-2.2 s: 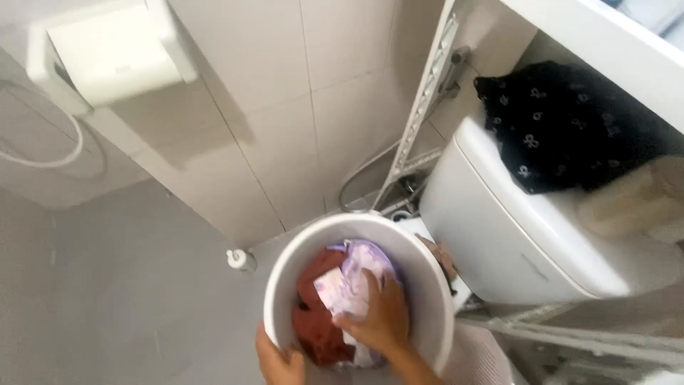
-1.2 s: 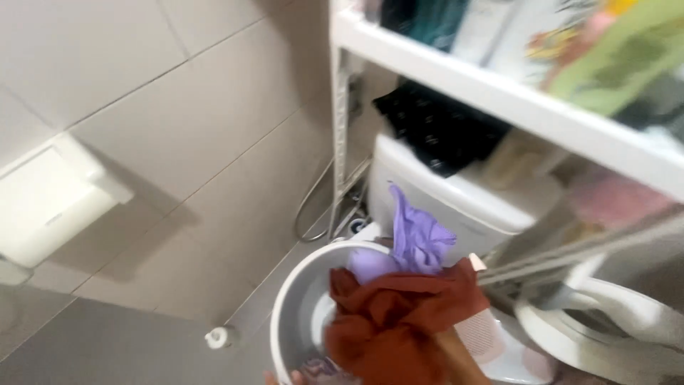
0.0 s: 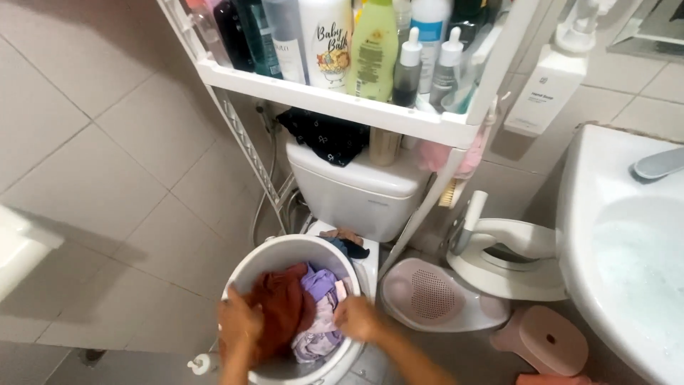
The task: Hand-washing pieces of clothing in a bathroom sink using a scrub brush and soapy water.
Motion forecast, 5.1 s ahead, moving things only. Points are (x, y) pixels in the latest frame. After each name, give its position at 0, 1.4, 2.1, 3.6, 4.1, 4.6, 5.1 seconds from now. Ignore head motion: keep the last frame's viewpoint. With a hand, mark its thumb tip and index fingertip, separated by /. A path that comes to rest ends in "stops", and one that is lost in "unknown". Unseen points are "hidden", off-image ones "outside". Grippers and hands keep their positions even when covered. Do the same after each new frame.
pink printed garment with purple trim: (321, 326) outside outside (627, 270) (667, 284) outside outside
left hand: (255, 297)/(234, 283) outside outside (591, 276)/(595, 270) outside outside outside
right hand: (340, 325)/(337, 324) outside outside outside outside outside outside

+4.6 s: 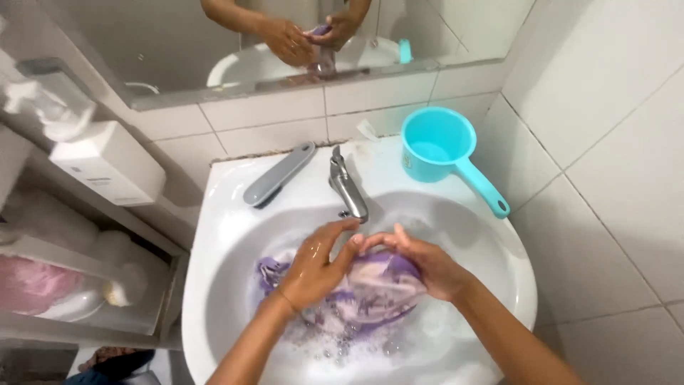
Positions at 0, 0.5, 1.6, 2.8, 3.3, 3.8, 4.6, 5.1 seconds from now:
pink printed garment with purple trim: (353, 294) (299, 298) (329, 292) (274, 297) (238, 300) (245, 280) (245, 262) (229, 273)
gray scrub brush: (279, 175) (279, 175) (279, 175) (279, 175) (279, 175) (268, 174) (378, 270) (247, 268)
left hand: (358, 242)/(362, 234) (286, 233)/(280, 244) (258, 284)/(256, 275) (157, 284)/(159, 293) (122, 301)/(134, 311) (148, 309)/(152, 303) (164, 281)/(161, 283) (117, 282)/(164, 288)
right hand: (403, 222)/(365, 243) (328, 286)/(327, 255) (371, 253)/(381, 252) (350, 238)/(354, 250) (297, 217)/(314, 233) (274, 178)/(258, 160) (374, 289)/(372, 260) (213, 281)/(221, 254)

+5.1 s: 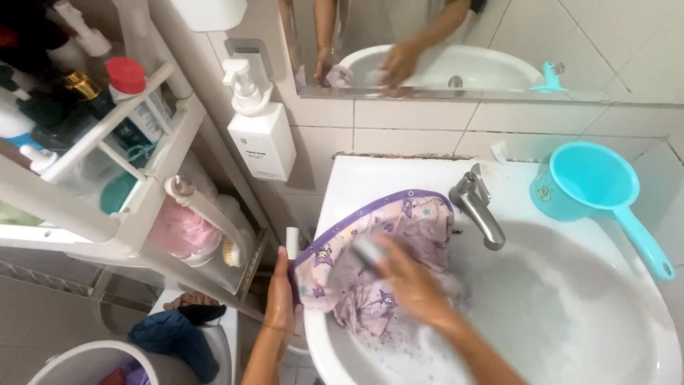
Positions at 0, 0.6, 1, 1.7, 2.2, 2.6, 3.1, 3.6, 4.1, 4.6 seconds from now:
pink printed garment with purple trim: (374, 262) (376, 260) (379, 263) (354, 285) (347, 299) (359, 267) (357, 255) (368, 231) (372, 236) (380, 227)
gray scrub brush: (379, 260) (311, 263) (329, 257) (407, 249) (375, 267) (485, 164) (373, 183) (367, 220) (397, 178) (323, 255)
left hand: (285, 249)/(311, 262) (285, 271)/(295, 283) (289, 274)/(294, 286) (299, 256)/(291, 273) (290, 261)/(281, 275) (259, 253)/(251, 271) (275, 265)/(252, 254) (331, 285)/(297, 260) (333, 283)/(305, 273) (335, 286)/(306, 276)
right hand: (377, 266)/(376, 243) (324, 268)/(317, 246) (360, 269)/(358, 240) (401, 264)/(414, 246) (370, 289)/(374, 262) (456, 188)/(463, 178) (386, 199)/(377, 169) (366, 220)/(363, 205) (375, 191)/(383, 191) (361, 217)/(362, 209)

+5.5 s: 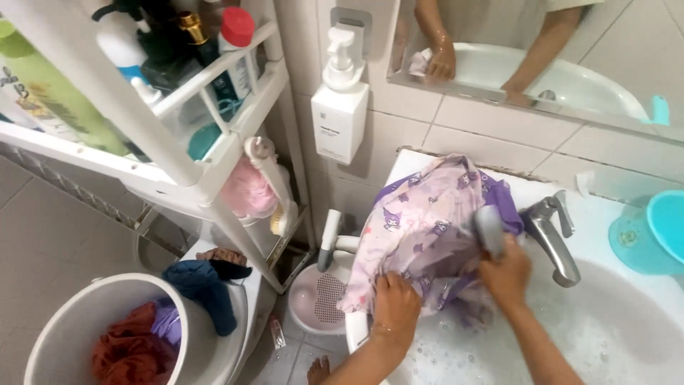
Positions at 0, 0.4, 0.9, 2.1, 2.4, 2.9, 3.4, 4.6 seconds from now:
pink printed garment with purple trim: (427, 235) (429, 248) (429, 232) (415, 253) (395, 253) (470, 264) (472, 258) (507, 305)
gray scrub brush: (491, 235) (544, 173) (399, 253) (429, 206) (412, 245) (530, 321) (528, 313) (627, 353)
left hand: (403, 302)/(399, 292) (373, 279)/(372, 273) (374, 260)/(367, 243) (330, 271)/(340, 288) (317, 261)/(317, 258) (447, 249)/(465, 244) (487, 302)/(499, 282) (576, 291)/(595, 302)
right hand: (480, 252)/(491, 242) (517, 190)/(533, 179) (402, 254)/(408, 225) (410, 229)/(430, 201) (408, 272)/(410, 249) (508, 341)/(512, 316) (525, 331)/(523, 302) (586, 355)/(590, 347)

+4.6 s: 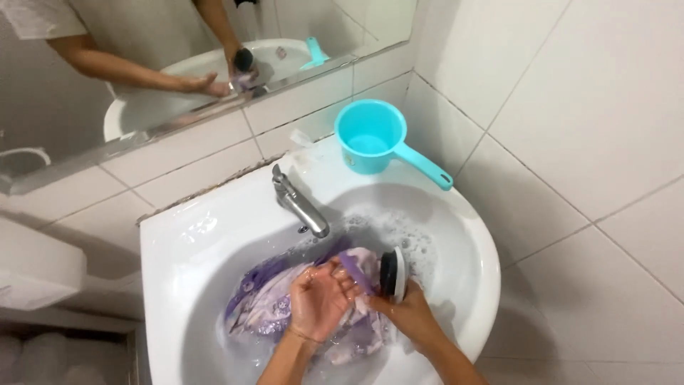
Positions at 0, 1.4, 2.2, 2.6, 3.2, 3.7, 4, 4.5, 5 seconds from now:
pink printed garment with purple trim: (299, 302) (312, 331) (214, 331) (200, 325) (206, 306) (211, 313) (221, 323) (323, 312) (336, 295)
gray scrub brush: (394, 275) (336, 274) (188, 208) (182, 289) (184, 324) (223, 310) (245, 319) (352, 242) (348, 224)
left hand: (319, 265)/(337, 265) (251, 327)/(250, 317) (118, 374)/(123, 340) (156, 357)/(147, 344) (151, 357)/(144, 357) (165, 361)/(163, 363) (227, 380)/(226, 361) (324, 333)/(306, 295) (328, 309)/(313, 284)
right hand: (369, 300)/(375, 286) (356, 282)/(346, 263) (200, 221)/(198, 193) (175, 290)/(169, 277) (191, 244)/(182, 225) (191, 313)/(216, 308) (238, 353)/(236, 305) (344, 289)/(334, 253) (323, 257)/(334, 233)

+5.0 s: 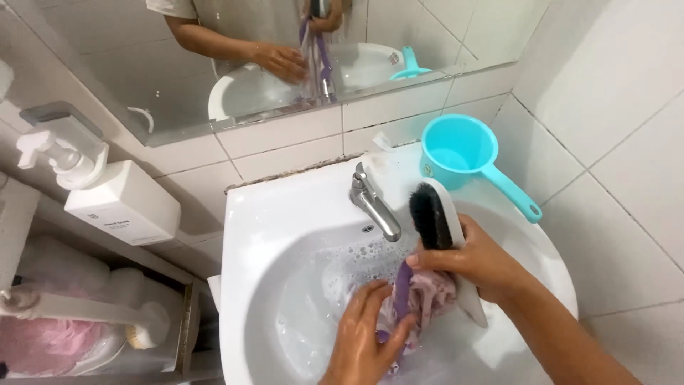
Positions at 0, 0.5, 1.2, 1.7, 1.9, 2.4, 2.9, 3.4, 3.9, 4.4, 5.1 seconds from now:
pink printed garment with purple trim: (419, 305) (397, 326) (392, 318) (326, 337) (288, 333) (267, 305) (270, 290) (274, 317) (269, 326) (281, 321) (277, 305)
gray scrub brush: (441, 235) (421, 278) (452, 266) (383, 197) (297, 182) (198, 285) (185, 329) (266, 215) (291, 214) (295, 210) (268, 202)
left hand: (408, 317)/(394, 289) (345, 317)/(347, 310) (322, 331)/(303, 330) outside outside/(185, 370) (195, 335)/(187, 329) (182, 344)/(175, 343) (188, 350)/(176, 345) (149, 325)/(149, 324) (196, 315)/(189, 312) (200, 282)/(200, 295)
right hand: (413, 264)/(421, 241) (425, 310)/(416, 271) (447, 298)/(442, 258) (373, 251)/(374, 220) (298, 221)/(288, 187) (190, 298)/(201, 267) (218, 231)/(237, 229) (252, 238)/(255, 221) (273, 233)/(299, 208) (282, 241)/(294, 212) (263, 227)/(272, 192)

